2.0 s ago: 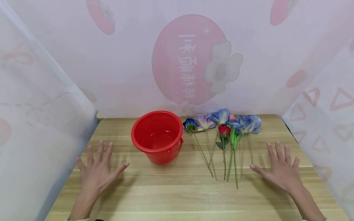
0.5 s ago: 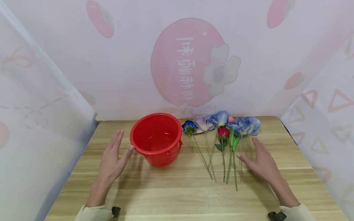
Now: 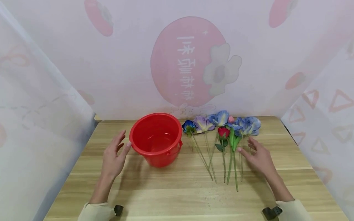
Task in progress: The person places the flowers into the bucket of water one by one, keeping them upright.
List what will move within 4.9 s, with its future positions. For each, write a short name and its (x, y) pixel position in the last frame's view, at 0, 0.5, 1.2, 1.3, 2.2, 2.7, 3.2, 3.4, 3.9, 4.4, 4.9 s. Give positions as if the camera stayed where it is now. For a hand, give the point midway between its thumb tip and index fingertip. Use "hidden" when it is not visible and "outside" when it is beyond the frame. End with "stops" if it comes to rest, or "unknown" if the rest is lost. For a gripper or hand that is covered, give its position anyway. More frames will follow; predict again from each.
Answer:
light blue iris flower: (242, 127) (242, 127) (244, 127) (244, 125) (227, 99) (214, 92) (199, 83) (194, 80) (183, 76) (166, 83) (152, 93)
right hand: (237, 142) (235, 141) (234, 142) (234, 140) (217, 121) (205, 114) (192, 108) (186, 105) (174, 101) (160, 107) (150, 115)

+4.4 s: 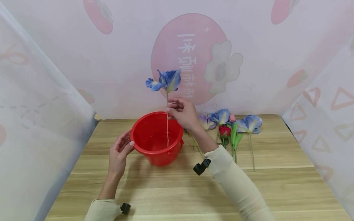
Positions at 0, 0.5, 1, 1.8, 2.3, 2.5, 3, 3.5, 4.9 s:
light blue iris flower: (166, 82) (153, 92) (145, 100) (142, 107) stops
right hand: (161, 106) (151, 114) (147, 120) (145, 127) (147, 123) (150, 121) (172, 115) (191, 120) (192, 139)

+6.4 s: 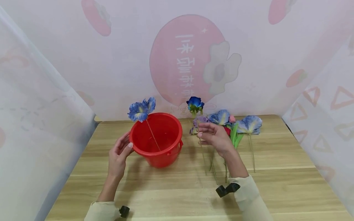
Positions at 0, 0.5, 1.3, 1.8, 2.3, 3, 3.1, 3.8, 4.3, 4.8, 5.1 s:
dark blue rose: (195, 105) (192, 85) (181, 67) (173, 71) (165, 81) (154, 93) (152, 96) (150, 102) stops
right hand: (191, 129) (185, 113) (170, 98) (162, 100) (158, 108) (151, 117) (150, 119) (150, 125) (149, 122) (157, 120) (166, 118)

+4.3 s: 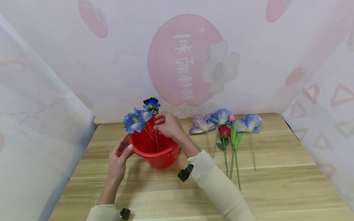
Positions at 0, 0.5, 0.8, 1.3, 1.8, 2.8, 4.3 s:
red rose with leaves: (224, 132) (224, 132) (224, 132) (224, 132) (224, 132) (224, 131) (229, 118)
right hand: (149, 123) (156, 121) (165, 119) (192, 122) (214, 130) (216, 142) (221, 130)

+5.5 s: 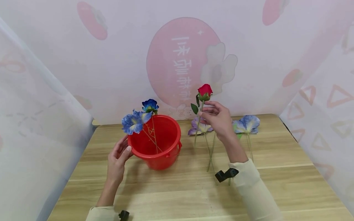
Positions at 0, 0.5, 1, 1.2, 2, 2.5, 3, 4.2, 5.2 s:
red rose with leaves: (205, 92) (194, 85) (182, 86) (177, 89) (160, 100) (160, 104) (163, 107) stops
right hand: (195, 108) (182, 102) (171, 103) (168, 105) (155, 116) (155, 117) (160, 116) (197, 124) (202, 134)

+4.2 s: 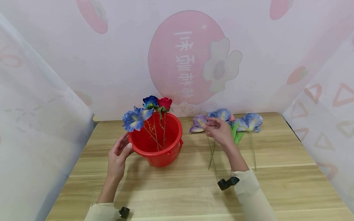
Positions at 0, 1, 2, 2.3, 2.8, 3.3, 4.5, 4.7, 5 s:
light purple iris flower: (200, 123) (200, 123) (202, 124) (200, 125) (203, 119) (205, 110) (176, 68) (173, 62) (166, 64)
right hand: (199, 122) (203, 132) (200, 137) (201, 137) (203, 135) (202, 130) (172, 96) (166, 91) (160, 91)

